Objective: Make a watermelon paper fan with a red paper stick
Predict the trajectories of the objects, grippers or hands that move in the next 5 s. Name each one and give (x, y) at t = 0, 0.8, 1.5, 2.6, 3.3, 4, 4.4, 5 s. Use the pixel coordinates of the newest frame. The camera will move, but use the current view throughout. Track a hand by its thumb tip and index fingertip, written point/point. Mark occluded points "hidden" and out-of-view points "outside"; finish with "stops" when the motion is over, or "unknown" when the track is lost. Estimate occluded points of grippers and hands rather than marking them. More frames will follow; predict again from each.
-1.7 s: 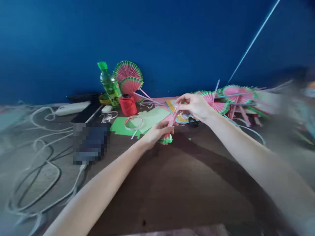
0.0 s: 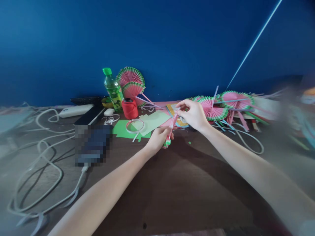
pink pleated paper fan with green rim: (170, 131) (168, 130) (165, 125) (164, 126) (164, 127) (164, 128) stops
left hand: (172, 128)/(175, 137) (170, 128)/(172, 137) (166, 125)/(171, 129) (168, 129)/(170, 130) (169, 131)/(171, 131) (169, 131)/(172, 131) stops
right hand: (175, 111)/(176, 109) (174, 110)/(176, 106) (177, 106)/(176, 105) (167, 124)/(165, 127) (168, 125)/(166, 128) (168, 126)/(165, 128) unknown

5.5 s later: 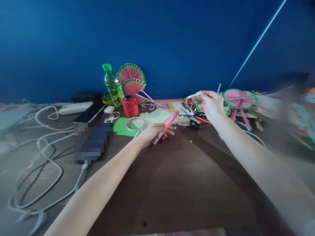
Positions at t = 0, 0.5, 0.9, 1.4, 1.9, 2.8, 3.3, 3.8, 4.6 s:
pink pleated paper fan with green rim: (166, 127) (166, 127) (165, 128) (166, 127) (171, 128) (171, 127) (170, 128) (167, 123) (168, 118)
white tape backing strip: (194, 96) (185, 109) hidden hidden hidden hidden hidden hidden hidden
left hand: (168, 128)/(172, 129) (168, 128)/(172, 129) (168, 128)/(172, 129) (167, 128)/(172, 129) (170, 130)/(175, 130) (172, 128)/(177, 129) (173, 126)/(177, 129) (169, 124)/(174, 122) (167, 121)/(174, 123)
right hand: (199, 91)/(200, 94) (186, 106)/(183, 104) (177, 113)/(174, 113) (177, 112)/(177, 111) (177, 110)/(177, 112) (180, 113)/(169, 112) (175, 120)/(167, 117) (176, 108)/(175, 110) (171, 116)/(173, 122)

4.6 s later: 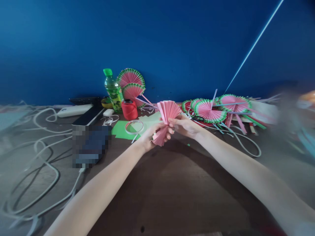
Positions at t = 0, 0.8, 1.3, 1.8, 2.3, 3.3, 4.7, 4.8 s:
left hand: (166, 125)/(172, 128) (160, 127)/(159, 118) (157, 117)/(154, 118) (159, 118)/(155, 119) (159, 118)/(155, 120) (160, 119)/(156, 120) (163, 124)/(159, 121) (163, 123)/(158, 119)
right hand: (169, 120)/(171, 126) (169, 117)/(169, 116) (165, 124)/(166, 122) (164, 126)/(164, 123) (162, 129)/(164, 126) (162, 129)/(164, 130) (160, 134)/(163, 132) (161, 130)/(160, 125)

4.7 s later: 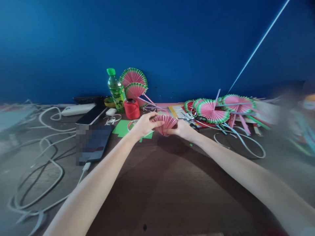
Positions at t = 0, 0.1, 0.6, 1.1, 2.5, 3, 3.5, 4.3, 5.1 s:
pink pleated paper fan with green rim: (165, 123) (165, 122) (166, 115) (167, 120) (166, 126) (168, 123) (168, 125) (168, 130) (164, 125)
left hand: (166, 123)/(162, 120) (166, 122)/(161, 118) (163, 118)/(159, 115) (168, 123)/(167, 119) (166, 130)/(168, 121) (167, 129)/(169, 127) (169, 131)/(170, 134) (171, 135)/(172, 139) (164, 124)/(165, 124)
right hand: (163, 134)/(165, 132) (164, 129)/(162, 124) (169, 119)/(170, 120) (166, 127)/(167, 123) (163, 138)/(157, 117) (165, 127)/(160, 119) (166, 126)/(167, 127) (168, 123)/(172, 130) (168, 124)/(168, 125)

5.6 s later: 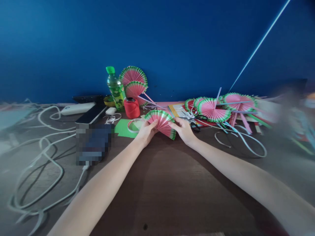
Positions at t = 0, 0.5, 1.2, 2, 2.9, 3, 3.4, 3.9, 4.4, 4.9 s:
left hand: (160, 119)/(160, 118) (164, 126)/(164, 121) (165, 126)/(165, 120) (164, 126)/(164, 122) (167, 125)/(167, 122) (167, 125)/(167, 122) (167, 125)/(166, 121) (166, 125)/(165, 121) (167, 125)/(166, 123) (162, 122)/(161, 121)
right hand: (168, 123)/(170, 126) (169, 124)/(169, 124) (169, 124)/(169, 122) (169, 124)/(168, 122) (170, 122)/(171, 124) (170, 122)/(172, 125) (172, 123)/(171, 125) (172, 123)/(170, 125) (170, 123)/(171, 126) (172, 123)/(173, 120)

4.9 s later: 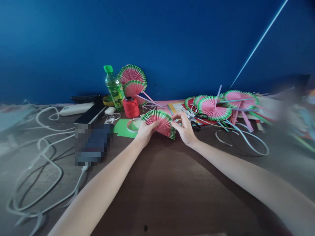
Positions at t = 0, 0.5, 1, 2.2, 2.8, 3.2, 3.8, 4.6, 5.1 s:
pink pleated paper fan with green rim: (160, 123) (161, 120) (162, 119) (162, 119) (173, 106) (177, 105) (163, 121) (159, 121) (160, 120)
left hand: (161, 121)/(160, 121) (161, 121)/(159, 118) (161, 122)/(161, 119) (163, 122)/(162, 121) (149, 113)/(150, 109) (140, 133)/(139, 130) (139, 129)/(138, 129) (138, 128)/(139, 128) (148, 123)/(148, 119)
right hand: (172, 122)/(172, 119) (171, 120)/(173, 120) (173, 122)/(173, 119) (170, 122)/(171, 124) (181, 107)/(180, 105) (186, 101)/(185, 100) (173, 123)/(169, 113) (171, 125)/(167, 119) (170, 126)/(168, 120)

